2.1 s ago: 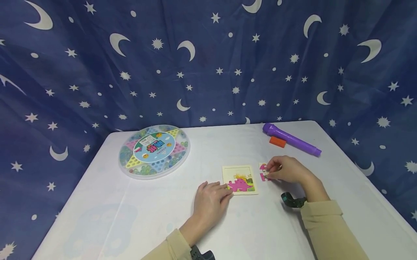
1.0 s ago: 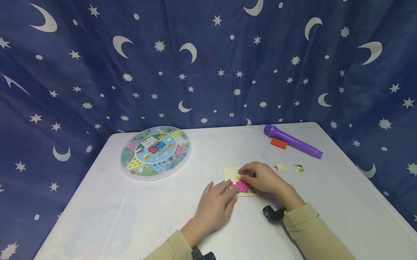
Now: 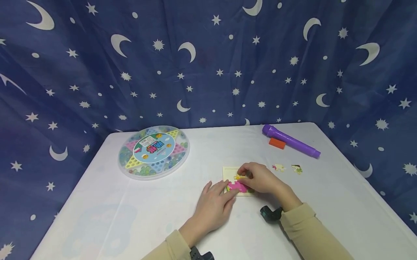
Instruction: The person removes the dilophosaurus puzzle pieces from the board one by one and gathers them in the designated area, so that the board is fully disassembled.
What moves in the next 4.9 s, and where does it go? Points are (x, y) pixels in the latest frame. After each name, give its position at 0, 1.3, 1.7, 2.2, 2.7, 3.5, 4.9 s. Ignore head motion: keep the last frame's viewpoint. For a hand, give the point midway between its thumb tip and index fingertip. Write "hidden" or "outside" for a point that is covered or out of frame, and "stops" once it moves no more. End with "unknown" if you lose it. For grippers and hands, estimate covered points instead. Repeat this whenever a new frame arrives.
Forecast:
pink and yellow puzzle piece: (240, 179) (240, 179) (241, 179) (241, 179) (241, 179) (249, 177) (281, 178)
right hand: (238, 178) (238, 179) (239, 178) (240, 177) (239, 175) (248, 171) (281, 172)

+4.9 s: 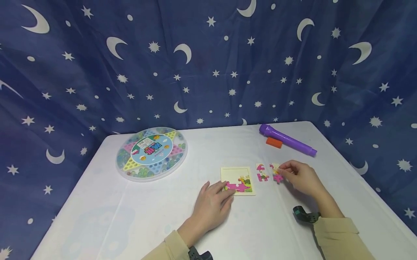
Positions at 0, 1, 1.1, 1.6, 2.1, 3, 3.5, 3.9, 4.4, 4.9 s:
cream square puzzle board: (238, 181) (238, 186) (237, 188) (237, 193) stops
yellow and green puzzle piece: (246, 181) (246, 181) (246, 181) (246, 181) (246, 181) (246, 194) (247, 194) (245, 195) (251, 187) (273, 178)
left hand: (233, 194) (231, 199) (231, 201) (231, 206) (240, 207) stops
right hand: (278, 171) (265, 174) (261, 176) (250, 183) (250, 184) (248, 192) (249, 191) (248, 189) (253, 183) (274, 173)

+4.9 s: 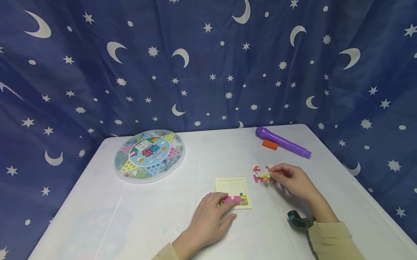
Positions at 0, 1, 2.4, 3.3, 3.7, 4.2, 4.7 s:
yellow and green puzzle piece: (267, 177) (287, 178) stops
pink corner puzzle piece with green edge: (225, 200) (225, 200) (225, 200) (227, 199) (227, 198) (227, 197) (231, 193)
left hand: (235, 208) (227, 201) (236, 217) stops
right hand: (269, 173) (290, 174) (240, 186) (225, 194) (225, 194) (226, 194) (229, 190)

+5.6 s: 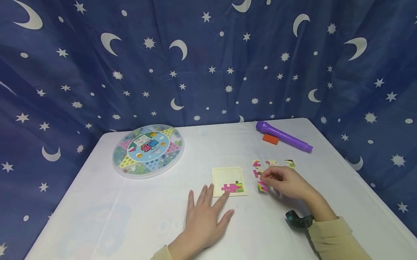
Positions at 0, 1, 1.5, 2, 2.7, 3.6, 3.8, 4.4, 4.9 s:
left hand: (230, 201) (226, 197) (225, 197) (226, 198) (226, 200) (227, 199) (224, 195) stops
right hand: (261, 180) (265, 184) (266, 182) (264, 183) (263, 182) (238, 188) (236, 189) stops

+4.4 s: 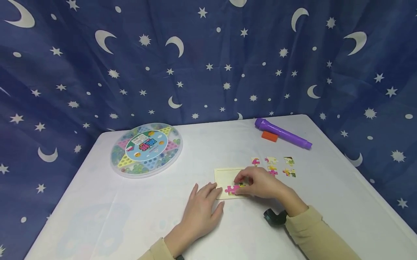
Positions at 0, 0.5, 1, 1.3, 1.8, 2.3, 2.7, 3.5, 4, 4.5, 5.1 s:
mostly pink puzzle piece: (233, 190) (232, 190) (232, 190) (233, 191) (232, 190) (233, 190) (232, 191) (254, 184) (268, 182) (277, 184) (278, 186)
right hand: (235, 188) (234, 190) (235, 191) (235, 190) (236, 190) (236, 189) (235, 190) (257, 180) (272, 179) (280, 180) (279, 182)

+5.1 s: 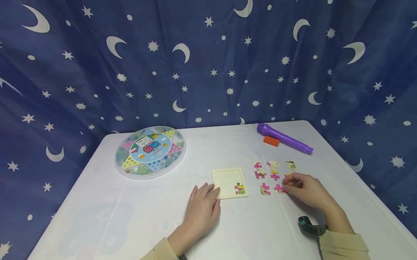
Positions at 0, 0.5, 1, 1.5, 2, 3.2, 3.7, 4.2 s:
green and pink corner puzzle piece: (240, 189) (240, 189) (240, 189) (239, 190) (239, 190) (239, 190) (240, 190) (254, 187)
right hand: (281, 185) (278, 183) (251, 184) (238, 185) (237, 189) (237, 190) (239, 191) (253, 186)

